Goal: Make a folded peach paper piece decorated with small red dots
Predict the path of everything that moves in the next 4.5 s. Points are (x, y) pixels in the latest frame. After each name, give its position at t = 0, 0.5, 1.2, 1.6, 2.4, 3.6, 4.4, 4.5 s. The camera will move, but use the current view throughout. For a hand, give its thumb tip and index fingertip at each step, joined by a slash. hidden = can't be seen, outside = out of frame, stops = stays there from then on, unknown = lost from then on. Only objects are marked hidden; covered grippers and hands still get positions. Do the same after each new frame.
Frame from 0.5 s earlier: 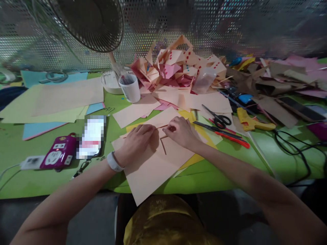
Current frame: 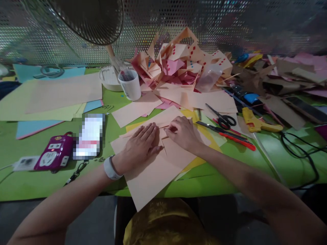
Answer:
folded peach paper piece with long narrow strip: (161, 132) (162, 133) (161, 133) (161, 132) (162, 132) (166, 132) (167, 135) (165, 135)
left hand: (161, 148)/(161, 129) (164, 155)/(166, 133) (163, 154)/(165, 134) (163, 155)/(165, 134) (166, 154)/(163, 144) (168, 155)/(164, 147) (165, 142)/(161, 142) (166, 135)/(155, 140)
right hand: (167, 128)/(170, 133) (167, 129)/(170, 131) (165, 149)/(162, 133) (165, 154)/(162, 134) (165, 154)/(163, 132) (176, 136)/(186, 137) (169, 138)/(180, 137) (169, 138)/(180, 137)

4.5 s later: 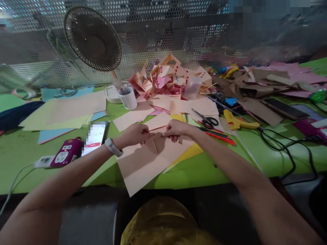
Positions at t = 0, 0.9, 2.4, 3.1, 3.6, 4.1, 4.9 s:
left hand: (155, 135)/(147, 140) (148, 134)/(143, 130) (147, 134)/(151, 132) (151, 140)/(149, 142) (151, 141)/(155, 138) (153, 144)/(158, 140) (152, 143)/(159, 140)
right hand: (159, 138)/(169, 138) (159, 139)/(170, 137) (155, 140)/(156, 134) (155, 133)/(156, 133) (155, 133)/(156, 128) (156, 137)/(155, 133) (161, 132)/(160, 133)

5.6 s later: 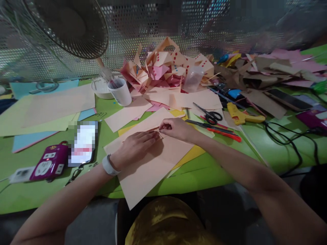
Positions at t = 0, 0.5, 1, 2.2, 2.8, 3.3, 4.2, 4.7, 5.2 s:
left hand: (152, 145)/(161, 139) (152, 144)/(157, 142) (152, 147)/(158, 142) (156, 150)/(160, 143) (156, 150)/(160, 142) (156, 150)/(159, 143) (151, 152)/(157, 144) (147, 154)/(153, 147) (149, 157)/(153, 149)
right hand: (161, 131)/(161, 131) (161, 131)/(161, 131) (161, 131)/(161, 131) (162, 138)/(163, 136) (162, 138)/(163, 136) (162, 138)/(163, 137) (163, 138)/(163, 137) (154, 142)/(163, 136) (163, 140)/(164, 138)

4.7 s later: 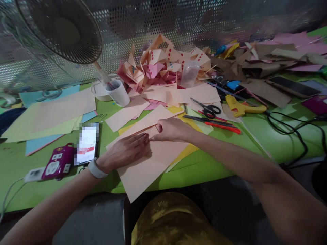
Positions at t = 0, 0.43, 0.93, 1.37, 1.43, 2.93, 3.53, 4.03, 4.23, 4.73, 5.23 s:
folded peach paper piece with long narrow strip: (153, 131) (154, 131) (154, 130) (156, 128) (156, 128) (161, 127) stops
left hand: (146, 151)/(151, 144) (148, 153)/(151, 146) (144, 151)/(150, 145) (149, 139)/(156, 135) (149, 139)/(155, 136) (156, 138)/(162, 131) (157, 140)/(162, 133) (157, 139)/(161, 132) (158, 140)/(162, 130) (158, 139)/(164, 129) (158, 139)/(165, 129)
right hand: (153, 139)/(162, 133) (161, 137)/(162, 135) (163, 133)/(163, 129) (165, 129)/(162, 129) (165, 129)/(163, 129) (164, 127)/(168, 130) (167, 127)/(169, 130) (167, 127)/(168, 128) (168, 126)/(166, 126) (164, 137)/(165, 128) (163, 140)/(166, 130)

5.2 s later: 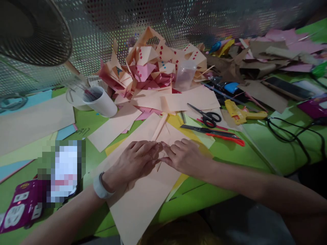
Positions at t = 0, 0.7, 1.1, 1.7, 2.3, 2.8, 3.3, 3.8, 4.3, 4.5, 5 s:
folded peach paper piece with long narrow strip: (158, 142) (160, 145) (160, 147) (160, 143) (154, 148) (154, 149) (155, 148) (151, 153) stops
left hand: (154, 159)/(162, 147) (154, 160)/(161, 150) (155, 160)/(161, 152) (163, 149)/(149, 149) (156, 149)/(144, 150) (156, 152)/(144, 151) (151, 148)/(144, 153) (148, 150)/(141, 157) (148, 166)/(150, 162) stops
right hand: (161, 159)/(163, 145) (168, 145)/(174, 149) (163, 148)/(175, 153) (169, 148)/(175, 153) (165, 147)/(174, 153) (164, 147)/(175, 153) (163, 147)/(175, 153) (157, 151)/(166, 152) (160, 150)/(163, 152) (162, 153)/(162, 154) (164, 157)/(161, 156)

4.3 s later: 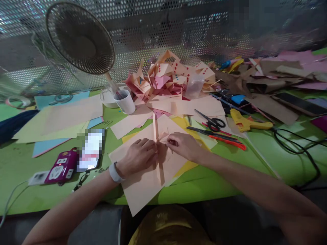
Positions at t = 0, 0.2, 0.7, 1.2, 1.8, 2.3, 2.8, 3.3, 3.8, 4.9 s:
left hand: (155, 153)/(156, 152) (154, 154)/(157, 151) (155, 153)/(157, 153) (161, 155)/(163, 142) (167, 155)/(164, 143) (167, 157)/(166, 143) (170, 162)/(163, 145) (167, 155)/(161, 149) (167, 154)/(162, 149) (166, 142)/(158, 118)
right hand: (166, 143)/(169, 145) (168, 145)/(168, 147) (169, 149)/(167, 149) (169, 147)/(168, 149) (170, 152)/(170, 150) (171, 152)/(170, 150) (167, 155)/(167, 145) (166, 157)/(168, 151) (170, 157)/(169, 148) (169, 162)/(168, 145)

